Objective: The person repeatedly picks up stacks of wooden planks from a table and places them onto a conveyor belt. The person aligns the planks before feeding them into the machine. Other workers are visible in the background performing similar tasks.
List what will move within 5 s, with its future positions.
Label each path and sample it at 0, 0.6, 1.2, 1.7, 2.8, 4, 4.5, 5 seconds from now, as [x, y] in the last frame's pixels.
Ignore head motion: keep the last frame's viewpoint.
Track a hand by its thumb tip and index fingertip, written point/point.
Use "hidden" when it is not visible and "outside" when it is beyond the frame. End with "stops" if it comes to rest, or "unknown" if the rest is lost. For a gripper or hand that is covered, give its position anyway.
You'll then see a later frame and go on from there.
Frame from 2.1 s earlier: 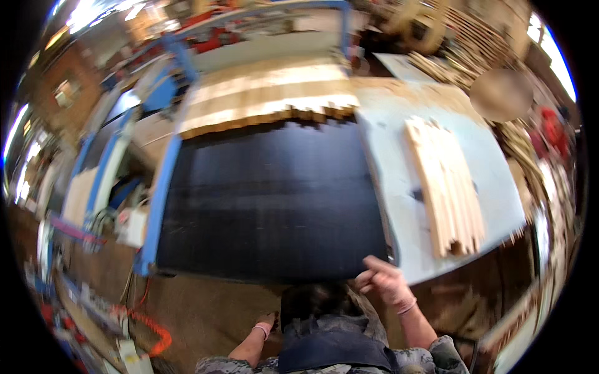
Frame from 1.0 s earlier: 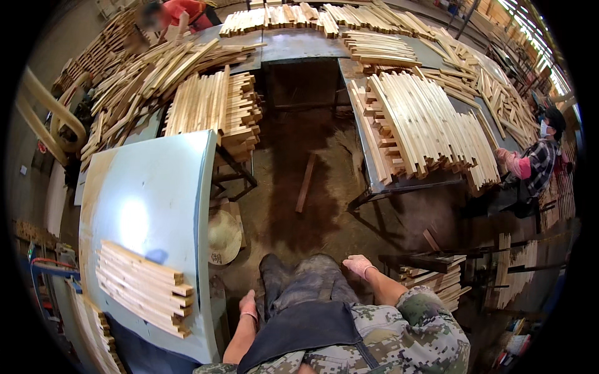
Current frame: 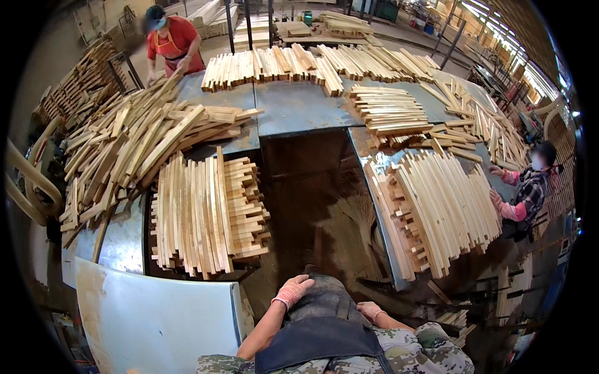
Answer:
single orange-brown plank: [280, 60] [280, 60] [280, 60] [280, 60] [294, 61] [315, 72] [368, 74] [379, 94]
thin bundle of reddish planks: [303, 57] [303, 57] [303, 57] [303, 57] [299, 57] [318, 75] [381, 85] [407, 114]
left hand: [312, 280]/[307, 276] [309, 222]/[304, 224] [299, 159]/[297, 163] [298, 100]/[296, 107] [298, 82]/[290, 79] [317, 98]/[311, 100] [345, 89]/[344, 93] [362, 97]/[361, 92]
right hand: [354, 306]/[353, 310] [360, 231]/[363, 231] [322, 148]/[323, 151] [313, 83]/[318, 81] [302, 80]/[308, 69] [311, 81]/[317, 88] [369, 90]/[372, 95] [396, 118]/[397, 128]

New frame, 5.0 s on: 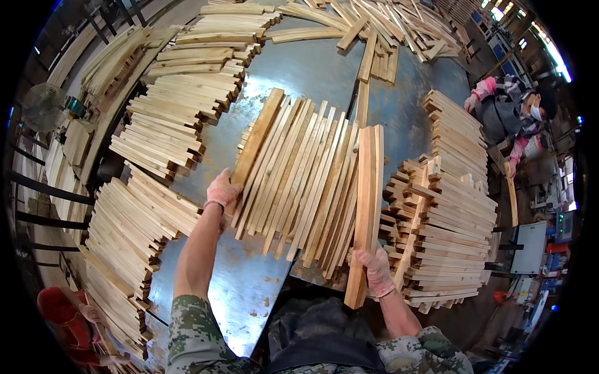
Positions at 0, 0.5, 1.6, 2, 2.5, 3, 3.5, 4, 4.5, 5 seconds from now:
single orange-brown plank: [254, 150] [249, 151] [249, 165] stops
thin bundle of reddish planks: [367, 215] [371, 217] [219, 369] outside outside outside stops
left hand: [241, 185]/[227, 170] [239, 187]/[231, 173] [234, 362]/[225, 357] outside outside outside [241, 330]/[232, 325] [189, 285]/[186, 286] [161, 267]/[157, 280] [167, 262]/[149, 278]
right hand: [361, 252]/[360, 238] [366, 259]/[364, 246] [273, 335]/[242, 319] [296, 313]/[278, 299] [286, 348]/[271, 333] [260, 318]/[247, 295] [204, 241]/[193, 203] [182, 217]/[169, 182] [183, 192]/[186, 172] [181, 186]/[191, 174]

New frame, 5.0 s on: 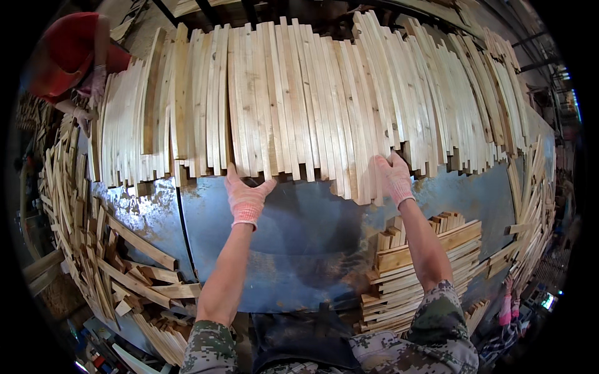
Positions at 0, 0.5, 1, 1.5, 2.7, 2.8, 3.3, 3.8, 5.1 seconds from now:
wide batch of pale wooden planks: [307, 108] [308, 112] [299, 171] [286, 236] [278, 277] [279, 279] [276, 292] [217, 321] outside
left hand: [270, 182]/[226, 165] [269, 180]/[228, 155] [248, 239]/[211, 211] [236, 287]/[204, 263] [225, 274]/[208, 252] [227, 281]/[215, 258] [230, 310]/[222, 286] [199, 366]/[179, 342] outside
right hand: [377, 159]/[387, 156] [370, 162]/[380, 169] [346, 237]/[373, 228] [320, 298]/[347, 288] [320, 307]/[322, 304] [324, 304]/[325, 299] [325, 313]/[325, 305] [302, 321]/[300, 308] outside

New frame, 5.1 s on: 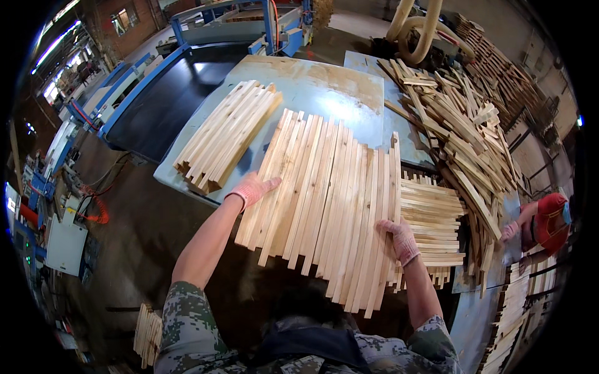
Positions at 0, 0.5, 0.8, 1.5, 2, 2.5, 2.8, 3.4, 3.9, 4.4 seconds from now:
small batch of pale wooden planks: [227, 133] [225, 131] [206, 127] [137, 110] [130, 105] stops
wide batch of pale wooden planks: [326, 204] [295, 170] [265, 153] [168, 122] [155, 118] [155, 115] [158, 118] [146, 112] [142, 113] [134, 118]
single tan wooden plank: hidden hidden hidden hidden [165, 122] [165, 122] [165, 120] [168, 98] [157, 107] [185, 153]
left hand: [279, 182]/[262, 175] [222, 125]/[207, 110] [201, 122]/[192, 115] [142, 117]/[138, 113] [135, 129]/[133, 121] [145, 133]/[139, 123] [145, 135]/[138, 124] [136, 125]/[140, 125] [128, 136]/[130, 119] [135, 179]/[143, 158]
right hand: [382, 222]/[384, 215] [361, 189]/[368, 182] [331, 171]/[340, 166] [183, 117]/[193, 113] [170, 121]/[186, 127] [175, 84]/[183, 75] [178, 79]/[188, 74] [177, 87]/[192, 80] [166, 119]/[179, 114] [149, 154]/[156, 153]

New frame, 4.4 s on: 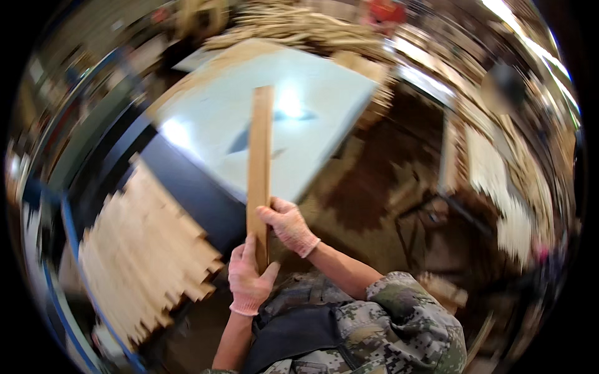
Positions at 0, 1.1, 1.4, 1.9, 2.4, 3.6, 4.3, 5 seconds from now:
single tan wooden plank: [259, 176] [371, 313] [388, 319] [425, 306] [418, 311] hidden hidden hidden
wide batch of knotty wooden planks: [485, 173] [485, 173] [485, 173] [485, 173] [485, 173] [481, 165] [476, 165] [481, 162]
left hand: [275, 265]/[250, 236] [349, 202]/[347, 204] [362, 204]/[360, 205] [363, 204]/[358, 208] [382, 200]/[376, 201] [455, 156]/[438, 159] [450, 143]/[444, 149] [455, 146]/[450, 149]
right hand: [259, 208]/[253, 205] [374, 317]/[371, 320] [393, 314]/[389, 318] [430, 294]/[426, 296] [383, 297]/[383, 298] [498, 196]/[499, 203] [481, 202]/[474, 211] [483, 202]/[478, 204]

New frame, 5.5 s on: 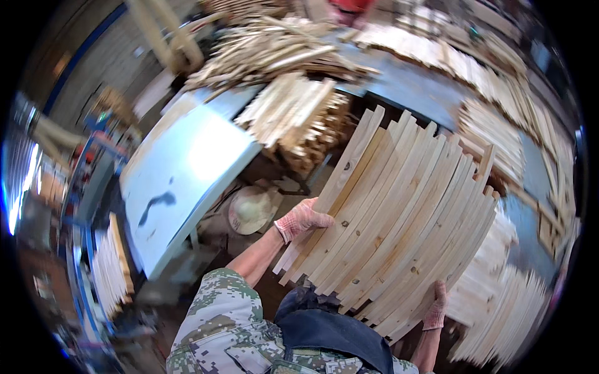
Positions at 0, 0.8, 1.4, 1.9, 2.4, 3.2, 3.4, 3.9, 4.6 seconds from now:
wide batch of knotty wooden planks: [393, 224] [174, 225] [159, 198] [152, 196] [155, 192] [179, 187] [176, 187] [145, 186] [145, 187]
narrow bunch of pale planks: hidden hidden hidden [132, 219] [132, 214] [125, 227] [121, 235] [122, 241] [122, 241]
left hand: [333, 222]/[339, 205] [155, 251]/[163, 251] [140, 216]/[140, 226] [145, 233]/[132, 220] [153, 243]/[145, 222] [138, 233]/[126, 229] [132, 244]/[120, 243] [120, 267]/[111, 267] [118, 289]/[111, 290]
right hand: [440, 283]/[436, 280] [215, 193]/[220, 193] [186, 165]/[193, 163] [184, 153]/[193, 148] [189, 151]/[199, 147] [191, 152]/[199, 149] [187, 153]/[195, 149] [145, 212]/[142, 191] [144, 208]/[139, 192]

